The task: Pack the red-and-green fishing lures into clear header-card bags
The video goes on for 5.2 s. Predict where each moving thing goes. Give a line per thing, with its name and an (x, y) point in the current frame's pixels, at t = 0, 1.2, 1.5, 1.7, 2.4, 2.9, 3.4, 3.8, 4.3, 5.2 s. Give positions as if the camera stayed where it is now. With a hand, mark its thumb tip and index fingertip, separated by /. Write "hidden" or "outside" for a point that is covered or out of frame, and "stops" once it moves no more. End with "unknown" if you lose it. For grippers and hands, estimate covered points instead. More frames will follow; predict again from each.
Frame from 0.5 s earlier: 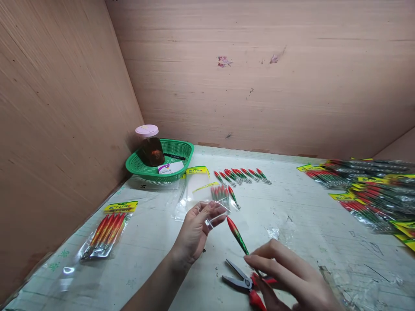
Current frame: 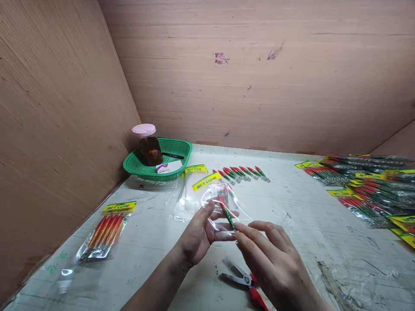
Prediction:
clear bag with yellow header: (217, 203) (200, 202) (198, 203) (200, 203) (206, 203) (207, 207) (193, 202) (197, 204) (204, 205) (193, 204)
red-and-green fishing lure: (228, 215) (194, 202) (195, 204) (198, 205) (204, 206) (204, 207) (191, 203) (194, 204) (201, 209) (189, 207)
red-and-green fishing lure: hidden (233, 196) (244, 194) (243, 235) (219, 202) (209, 204) (195, 199) (198, 201) (205, 205) (193, 203)
red-and-green fishing lure: (226, 194) (226, 194) (226, 194) (226, 194) (226, 194) (226, 194) (232, 196) (232, 223) (209, 198) (196, 199)
red-and-green fishing lure: (222, 192) (222, 192) (222, 192) (222, 192) (222, 192) (222, 192) (222, 192) (222, 192) (222, 192) (239, 189)
left hand: (219, 204)/(227, 203) (193, 194)/(203, 186) (195, 194)/(205, 189) (198, 196)/(209, 191) (209, 198)/(220, 195) (209, 200)/(220, 198) (197, 195)/(202, 189) (201, 197)/(207, 191) (210, 201)/(217, 197) (199, 196)/(203, 192)
right hand: (248, 247)/(235, 236) (241, 203)/(236, 199) (255, 211)/(250, 207) (276, 261)/(266, 252) (238, 217)/(229, 214) (239, 208)/(236, 209) (235, 207)/(233, 208) (256, 245)/(251, 241) (233, 214)/(225, 214) (243, 204)/(242, 204)

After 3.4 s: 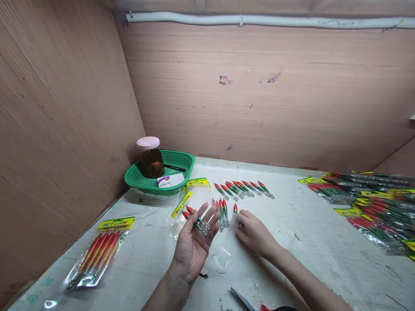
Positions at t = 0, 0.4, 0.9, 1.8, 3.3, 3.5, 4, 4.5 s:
clear bag with yellow header: (195, 220) (199, 222) (206, 224) (194, 222) (200, 224) (201, 226) (202, 230) (203, 231)
red-and-green fishing lure: (193, 221) (196, 223) (203, 229) (191, 225) (197, 230) (197, 232) (198, 235) (200, 235)
red-and-green fishing lure: (196, 217) (200, 219) (207, 224) (194, 220) (200, 225) (200, 226) (201, 229) (204, 230)
red-and-green fishing lure: (235, 214) (239, 248) (213, 218) (198, 217) (204, 220) (204, 220) (208, 218) (209, 224)
red-and-green fishing lure: (225, 210) (225, 210) (225, 210) (243, 207) (211, 215) (212, 215) (215, 219) (222, 221)
left hand: (200, 213)/(205, 206) (204, 215)/(210, 209) (213, 220)/(220, 216) (201, 215)/(206, 209) (211, 218)/(217, 217) (212, 219)/(217, 217) (212, 221)/(218, 219) (216, 222)/(218, 221)
right hand: (239, 227)/(237, 228) (267, 277)/(261, 272) (239, 239)/(230, 238) (248, 224)/(247, 224) (231, 237)/(231, 244) (231, 236)/(231, 239) (234, 239)/(234, 244) (239, 235)/(239, 235)

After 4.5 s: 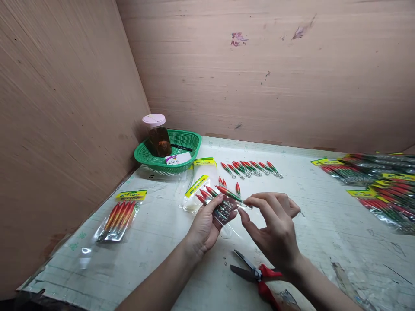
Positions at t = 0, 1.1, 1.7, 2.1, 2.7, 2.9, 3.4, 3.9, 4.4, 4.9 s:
clear bag with yellow header: (210, 203) (213, 202) (211, 202) (211, 202) (204, 198) (208, 199) (214, 200) (196, 187) (204, 192) (263, 232)
red-and-green fishing lure: (207, 206) (209, 206) (208, 206) (208, 206) (199, 203) (203, 204) (208, 206) (191, 195) (200, 198) (252, 226)
red-and-green fishing lure: (211, 201) (213, 201) (212, 201) (211, 201) (202, 199) (206, 199) (212, 201) (194, 190) (203, 194) (257, 226)
red-and-green fishing lure: (216, 197) (216, 197) (215, 196) (214, 196) (205, 194) (209, 194) (216, 197) (197, 186) (206, 190) (263, 226)
red-and-green fishing lure: (229, 194) (223, 192) (223, 189) (217, 192) (207, 189) (212, 190) (219, 193) (199, 183) (209, 186) (268, 225)
red-and-green fishing lure: (238, 190) (238, 190) (238, 190) (238, 190) (256, 191) (249, 215) (229, 193) (202, 179) (212, 183) (276, 226)
left hand: (223, 196)/(224, 195) (225, 196)/(226, 195) (225, 196)/(227, 191) (220, 194)/(225, 188) (209, 188)/(217, 185) (213, 190)/(221, 187) (221, 194)/(230, 192) (199, 181)/(206, 175) (209, 187)/(215, 179) (273, 227)/(283, 236)
right hand: (245, 206)/(246, 206) (246, 208)/(247, 211) (243, 204)/(241, 200) (248, 202)/(241, 195) (267, 210)/(263, 205) (281, 241)/(272, 235) (254, 213)/(248, 215) (237, 198)/(237, 195) (242, 202)/(236, 191) (330, 289)/(302, 272)

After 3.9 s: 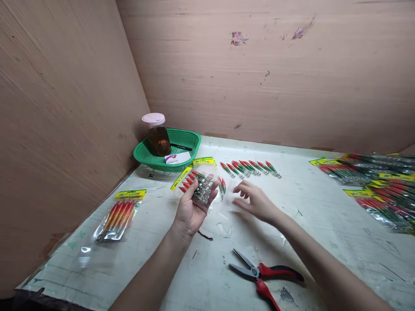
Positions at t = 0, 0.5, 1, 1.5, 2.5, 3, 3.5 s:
clear bag with yellow header: (196, 187) (204, 192) (276, 234) (320, 227) (322, 229) (313, 227) (310, 228)
red-and-green fishing lure: (191, 194) (200, 198) (251, 226) (284, 222) (283, 223) (278, 221) (276, 222)
red-and-green fishing lure: (193, 190) (203, 194) (256, 225) (289, 223) (288, 225) (283, 223) (281, 224)
red-and-green fishing lure: (196, 186) (206, 189) (262, 225) (295, 224) (293, 225) (288, 223) (287, 224)
red-and-green fishing lure: (199, 182) (209, 186) (267, 225) (300, 225) (299, 226) (293, 225) (292, 226)
red-and-green fishing lure: (202, 179) (212, 182) (275, 225) (310, 227) (309, 228) (302, 225) (301, 227)
left hand: (199, 180)/(206, 175) (209, 186)/(214, 179) (272, 227)/(281, 236) (276, 255)/(294, 232) (301, 262)/(280, 256) (282, 250)/(280, 251) (280, 252)/(278, 258)
right hand: (237, 198)/(236, 194) (241, 202)/(235, 191) (327, 288)/(300, 271) (320, 253)/(309, 254) (286, 258)/(292, 261) (381, 248)/(374, 249) (321, 276)/(309, 276)

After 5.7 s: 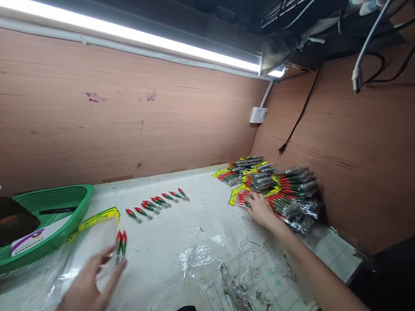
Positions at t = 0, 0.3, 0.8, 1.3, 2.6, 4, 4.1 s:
clear bag with yellow header: (89, 251) (89, 251) (82, 254) (135, 273) (91, 267) (104, 271) (102, 264)
red-and-green fishing lure: (124, 244) (124, 244) (124, 244) (124, 244) (113, 280) (115, 282) (110, 281)
right hand: (245, 199)/(246, 194) (241, 197)/(245, 192) (190, 233)/(191, 226) (140, 272)/(148, 272) (147, 296)/(132, 298) (151, 296)/(132, 310) (148, 288)/(130, 299)

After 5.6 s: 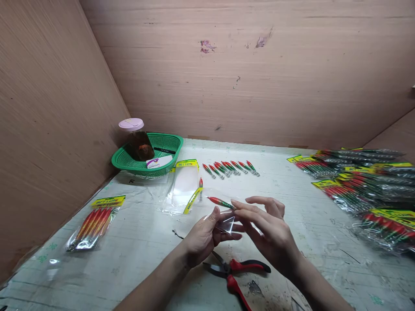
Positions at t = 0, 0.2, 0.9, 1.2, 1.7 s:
clear bag with yellow header: (209, 210) (204, 200) (200, 204) (205, 207) (200, 206)
red-and-green fishing lure: (220, 202) (219, 200) (205, 212) (212, 210) (202, 210)
left hand: (218, 205)/(241, 210) (219, 206)/(240, 209) (215, 203)/(241, 218) (214, 204)/(235, 207) (201, 197)/(212, 194)
right hand: (246, 217)/(238, 216) (247, 212)/(239, 208) (231, 226)/(224, 219) (241, 210)/(243, 202) (229, 202)/(232, 196)

